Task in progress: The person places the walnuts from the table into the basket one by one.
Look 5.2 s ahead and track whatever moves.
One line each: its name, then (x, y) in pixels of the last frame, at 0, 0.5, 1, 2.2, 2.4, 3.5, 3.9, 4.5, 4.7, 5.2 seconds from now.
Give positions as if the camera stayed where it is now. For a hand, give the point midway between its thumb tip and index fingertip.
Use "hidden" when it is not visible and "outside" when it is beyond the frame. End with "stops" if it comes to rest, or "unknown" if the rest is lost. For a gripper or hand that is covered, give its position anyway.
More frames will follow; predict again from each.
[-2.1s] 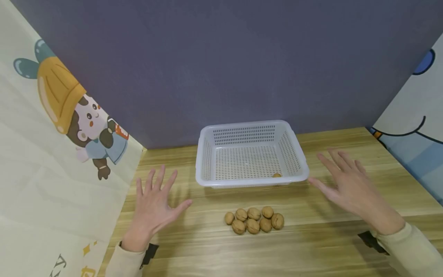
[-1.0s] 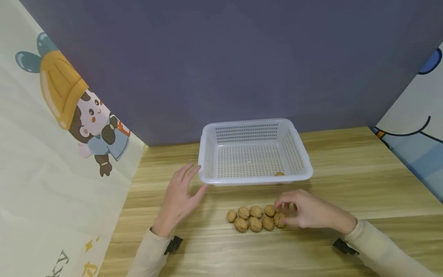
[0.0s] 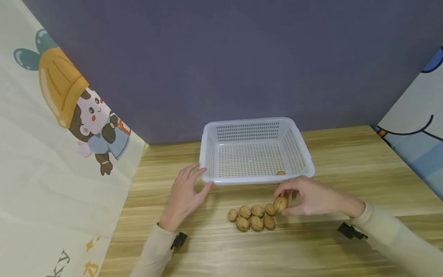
walnut: (280, 204) (266, 150) (247, 132) (248, 150) stops
walnut: (271, 209) (271, 209) (271, 209) (271, 209) (271, 209) (271, 209) (271, 210) (271, 207) (272, 205) (270, 177)
right hand: (281, 209) (267, 152) (247, 133) (250, 139) (253, 132) (272, 205) (274, 212) (275, 210) (277, 209) (276, 178)

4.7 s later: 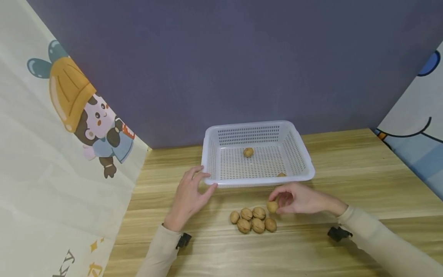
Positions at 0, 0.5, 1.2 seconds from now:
walnut: (272, 206) (269, 178) (254, 130)
right hand: (276, 210) (274, 179) (257, 129)

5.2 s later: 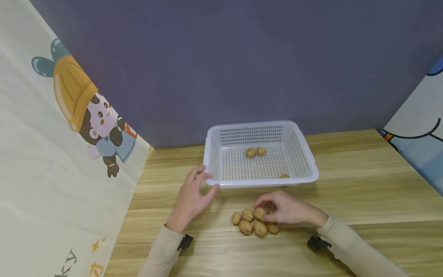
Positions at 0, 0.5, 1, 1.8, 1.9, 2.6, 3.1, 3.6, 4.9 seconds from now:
walnut: (260, 213) (260, 210) (253, 156) (241, 132) (242, 133) (239, 150) (242, 153) stops
right hand: (260, 217) (261, 213) (256, 158) (242, 131) (243, 132) (240, 150) (243, 152) (242, 140) (277, 225)

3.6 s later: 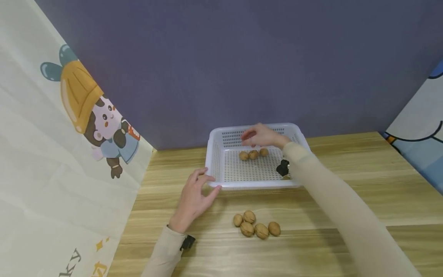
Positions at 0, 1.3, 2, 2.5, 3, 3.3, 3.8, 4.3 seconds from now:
walnut: (274, 229) (274, 229) (275, 230) (276, 223) (281, 192) (266, 154) (264, 121) (262, 134)
right hand: (243, 142) (277, 226) (278, 234) (280, 226) (284, 193) (270, 155) (268, 119) (264, 134)

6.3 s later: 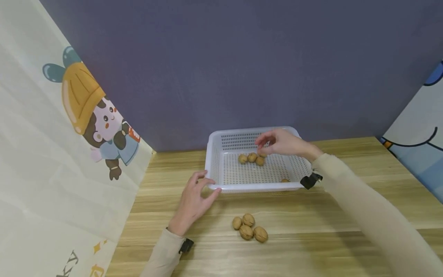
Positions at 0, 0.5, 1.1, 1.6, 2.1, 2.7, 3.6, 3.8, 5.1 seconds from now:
walnut: (260, 235) (260, 235) (261, 236) (262, 238) (263, 238) (263, 194) (251, 135) (249, 140) (248, 161)
right hand: (259, 150) (262, 206) (265, 238) (265, 241) (266, 240) (268, 197) (254, 135) (251, 139) (250, 161)

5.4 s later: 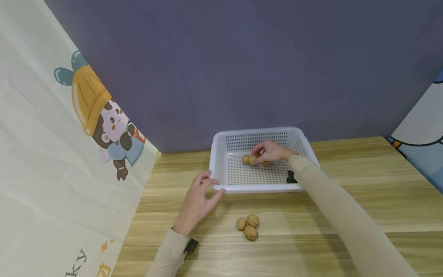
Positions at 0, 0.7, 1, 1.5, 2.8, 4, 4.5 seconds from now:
walnut: (253, 160) (262, 182) stops
walnut: (253, 221) (253, 221) (253, 221) (253, 221) (258, 221) (251, 152) (249, 141)
right hand: (255, 161) (252, 145) (253, 157) (255, 213) (259, 224) (253, 153) (250, 141)

